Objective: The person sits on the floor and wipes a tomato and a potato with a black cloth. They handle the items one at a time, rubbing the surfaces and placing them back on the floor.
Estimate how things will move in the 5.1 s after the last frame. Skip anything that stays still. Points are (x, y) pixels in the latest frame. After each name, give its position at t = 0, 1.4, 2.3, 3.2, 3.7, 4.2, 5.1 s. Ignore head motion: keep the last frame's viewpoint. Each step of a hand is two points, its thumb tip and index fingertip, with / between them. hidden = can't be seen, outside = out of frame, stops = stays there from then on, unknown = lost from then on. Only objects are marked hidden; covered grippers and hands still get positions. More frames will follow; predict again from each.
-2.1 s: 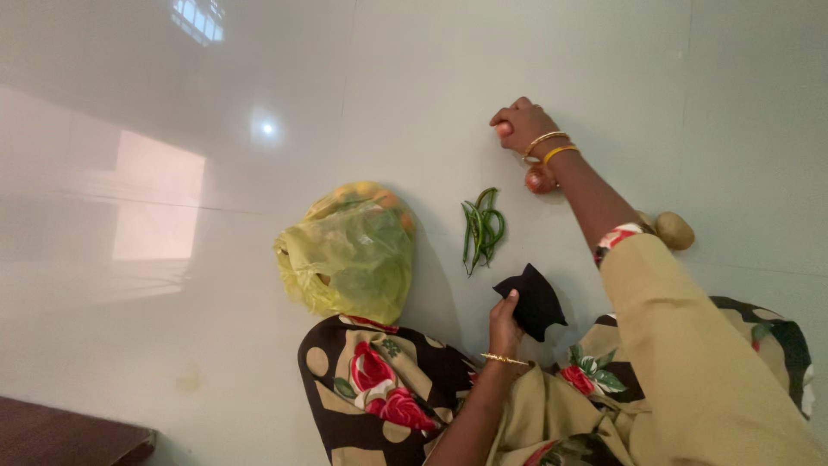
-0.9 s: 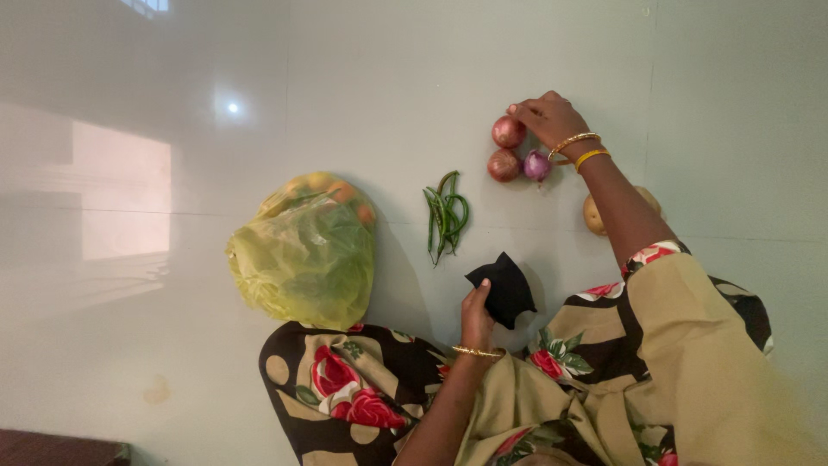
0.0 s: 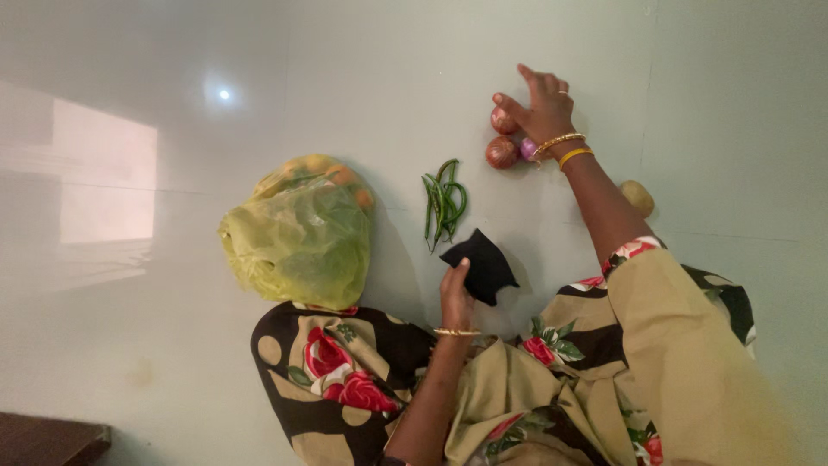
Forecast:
black cloth: (484, 267) (384, 214) (428, 264) (522, 279) (523, 277) (484, 272) (464, 289)
orange-red tomato: hidden hidden hidden (305, 225) (326, 254) (477, 280) hidden
left hand: (463, 259)/(471, 255) (248, 241)/(270, 234) (292, 226)/(289, 231) (315, 233)/(289, 225) (345, 267)/(317, 242) (484, 299)/(470, 269) (470, 279)/(458, 264)
right hand: (494, 100)/(520, 64) (370, 201)/(384, 201) (423, 223)/(422, 223) (531, 277)/(527, 262) (529, 283)/(530, 273) (495, 300)/(489, 279) (492, 317)/(470, 286)

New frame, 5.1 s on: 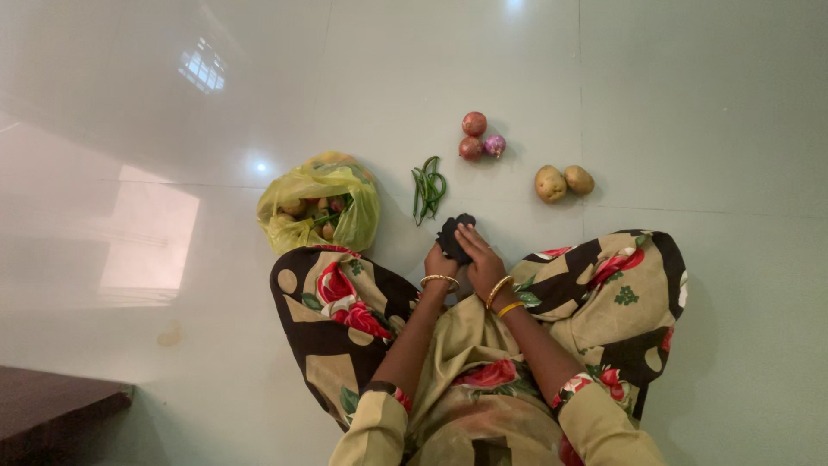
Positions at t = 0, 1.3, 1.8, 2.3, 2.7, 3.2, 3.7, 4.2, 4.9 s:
black cloth: (453, 237) (477, 243) (484, 234) (467, 233) (461, 234) (468, 231) (474, 230) (461, 237) (471, 233)
orange-red tomato: hidden (446, 233) (466, 242) (460, 241) (452, 239) (459, 239) (463, 241) (453, 244) (462, 243)
left hand: (461, 248)/(451, 239) (445, 237)/(451, 232) (474, 254)/(459, 227) (467, 250)/(454, 231) (462, 246)/(450, 229) (468, 247)/(454, 223) (471, 248)/(458, 231) (462, 248)/(449, 232) (471, 250)/(458, 234)
right hand: (477, 262)/(457, 232) (481, 238)/(470, 237) (485, 244)/(481, 234) (480, 253)/(473, 222) (477, 256)/(465, 225) (478, 250)/(472, 222) (481, 246)/(476, 222) (481, 254)/(467, 228) (482, 251)/(473, 226)

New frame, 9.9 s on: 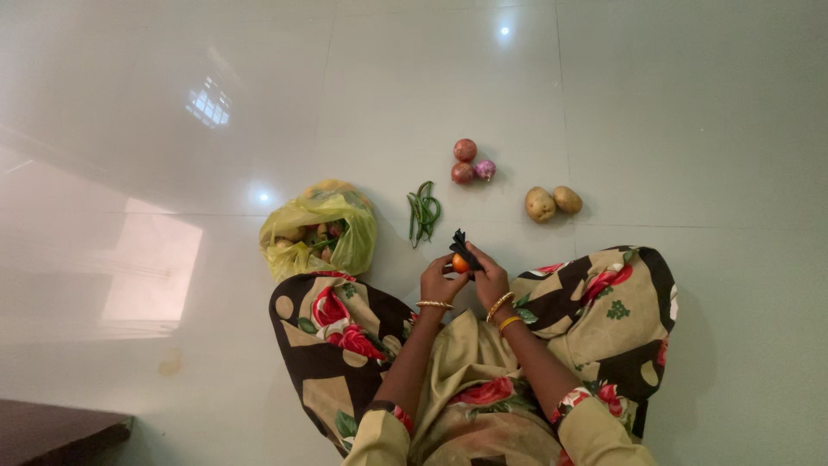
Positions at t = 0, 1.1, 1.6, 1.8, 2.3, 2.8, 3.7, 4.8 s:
black cloth: (466, 251) (445, 257) (461, 253) (449, 258) (463, 254) (448, 257) (454, 255) (467, 253)
right hand: (477, 267)/(469, 243) (471, 278)/(448, 252) (476, 270)/(465, 246) (476, 279)/(454, 255) (479, 270)/(468, 248) (473, 277)/(453, 254) (476, 273)/(459, 248) (477, 265)/(469, 244)

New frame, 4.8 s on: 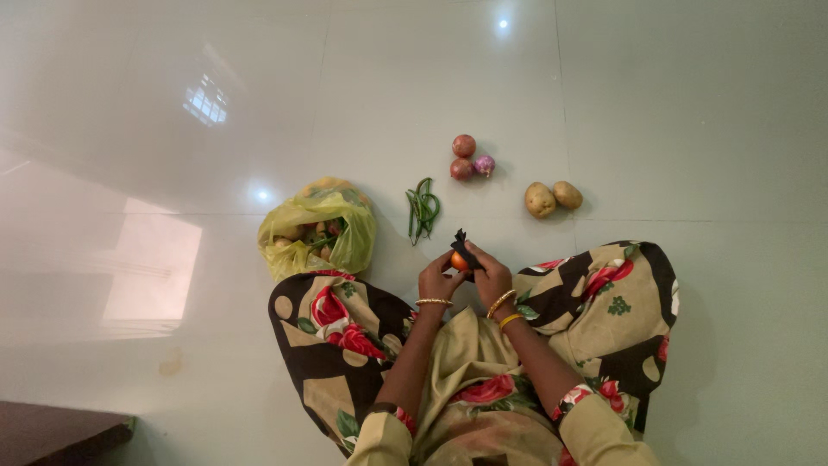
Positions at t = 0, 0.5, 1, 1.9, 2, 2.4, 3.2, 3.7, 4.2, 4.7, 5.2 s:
black cloth: (466, 251) (450, 255) (448, 255) (443, 261) (443, 260) (463, 251) (463, 253) (460, 253) (444, 258) (458, 254) (462, 252)
right hand: (476, 264)/(467, 243) (475, 274)/(455, 248) (473, 275)/(453, 254) (469, 279)/(448, 258) (469, 279)/(448, 257) (477, 267)/(467, 245) (479, 267)/(468, 248) (479, 266)/(467, 247) (472, 278)/(452, 259) (478, 269)/(463, 247) (478, 268)/(466, 246)

